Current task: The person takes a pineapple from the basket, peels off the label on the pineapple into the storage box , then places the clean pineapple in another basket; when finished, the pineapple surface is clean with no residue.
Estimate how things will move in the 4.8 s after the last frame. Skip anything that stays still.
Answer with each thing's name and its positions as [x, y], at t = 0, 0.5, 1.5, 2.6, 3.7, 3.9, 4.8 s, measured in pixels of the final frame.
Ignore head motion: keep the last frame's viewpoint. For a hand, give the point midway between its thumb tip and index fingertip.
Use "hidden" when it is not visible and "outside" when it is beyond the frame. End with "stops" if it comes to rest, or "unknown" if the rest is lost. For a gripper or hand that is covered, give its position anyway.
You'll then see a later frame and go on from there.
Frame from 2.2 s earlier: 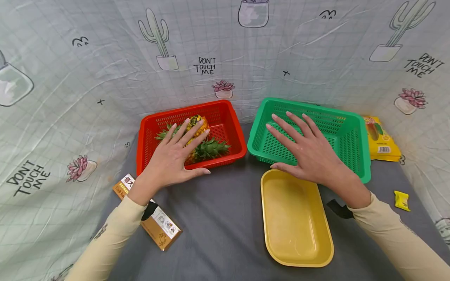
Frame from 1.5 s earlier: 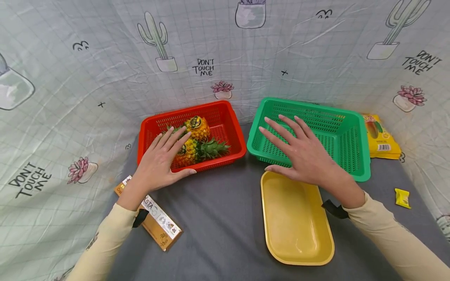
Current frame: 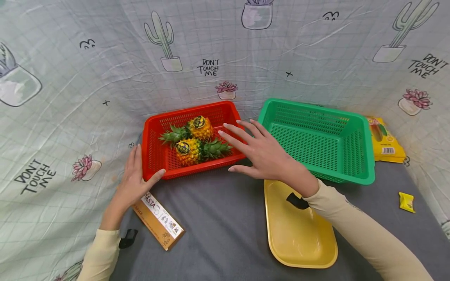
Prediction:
right hand: [223, 152] [215, 149] [198, 145] [190, 145] [183, 146] [181, 146] [179, 150]

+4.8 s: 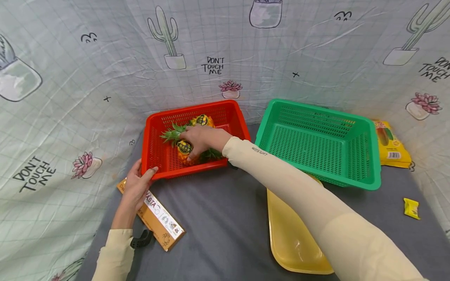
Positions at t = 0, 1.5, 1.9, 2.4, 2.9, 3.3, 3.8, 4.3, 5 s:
small pineapple: [190, 151] [189, 155] [188, 155] [189, 152] [187, 152] [187, 149] [192, 148] [192, 152] [196, 161]
black and gold label sticker: [184, 146] [184, 146] [184, 146] [185, 148] [183, 146] [184, 144] [189, 144] [188, 149] [194, 159]
right hand: [181, 149] [182, 155] [183, 155] [183, 153] [181, 152] [181, 149] [185, 148] [185, 153] [189, 161]

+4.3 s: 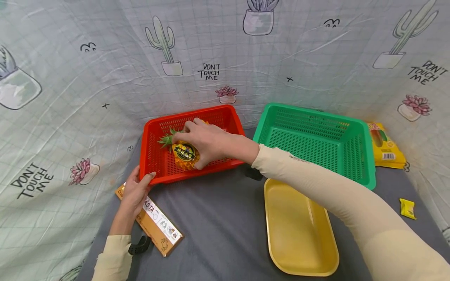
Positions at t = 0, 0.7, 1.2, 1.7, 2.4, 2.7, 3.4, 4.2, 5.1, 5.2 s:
small pineapple: [188, 155] [193, 164] [196, 178] [201, 191] [207, 209] [209, 211] stops
black and gold label sticker: [184, 151] [189, 161] [191, 175] [198, 189] [204, 206] [205, 209] [204, 212] [206, 211] stops
right hand: [182, 156] [186, 164] [189, 179] [194, 192] [201, 210] [203, 212] [203, 216] [204, 215] stops

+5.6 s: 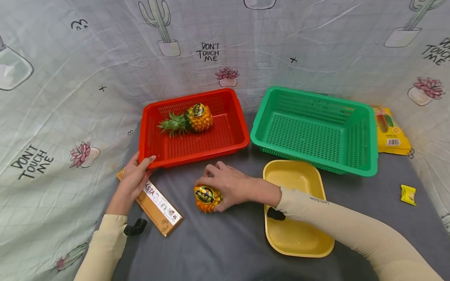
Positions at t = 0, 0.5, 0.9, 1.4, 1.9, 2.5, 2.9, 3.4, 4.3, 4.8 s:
left hand: [151, 151] [150, 150] [151, 150] [151, 151] [145, 154] [141, 163] [147, 171] [184, 183] [203, 194] [205, 194]

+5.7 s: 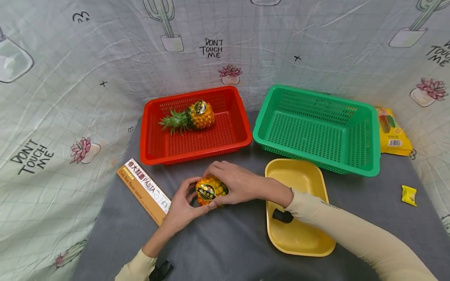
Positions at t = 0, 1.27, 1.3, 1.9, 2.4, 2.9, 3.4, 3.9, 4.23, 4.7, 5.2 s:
black and gold label sticker: [206, 192] [206, 192] [206, 192] [208, 192] [211, 189] [220, 179] [243, 176] [262, 176] [271, 177] [276, 182] [278, 186]
right hand: [206, 192] [206, 187] [206, 187] [207, 187] [209, 186] [221, 180] [242, 172] [262, 171] [271, 173] [277, 177] [280, 181]

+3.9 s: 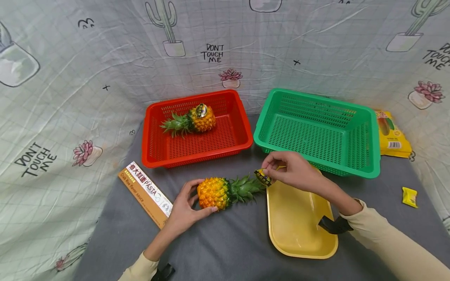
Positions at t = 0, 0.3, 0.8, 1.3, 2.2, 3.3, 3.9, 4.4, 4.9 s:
black and gold label sticker: [263, 177] [272, 179] [277, 184] [279, 188] stops
right hand: [263, 173] [272, 174] [278, 179] [280, 183] [282, 183] [282, 184] [280, 182] [266, 181] [243, 180]

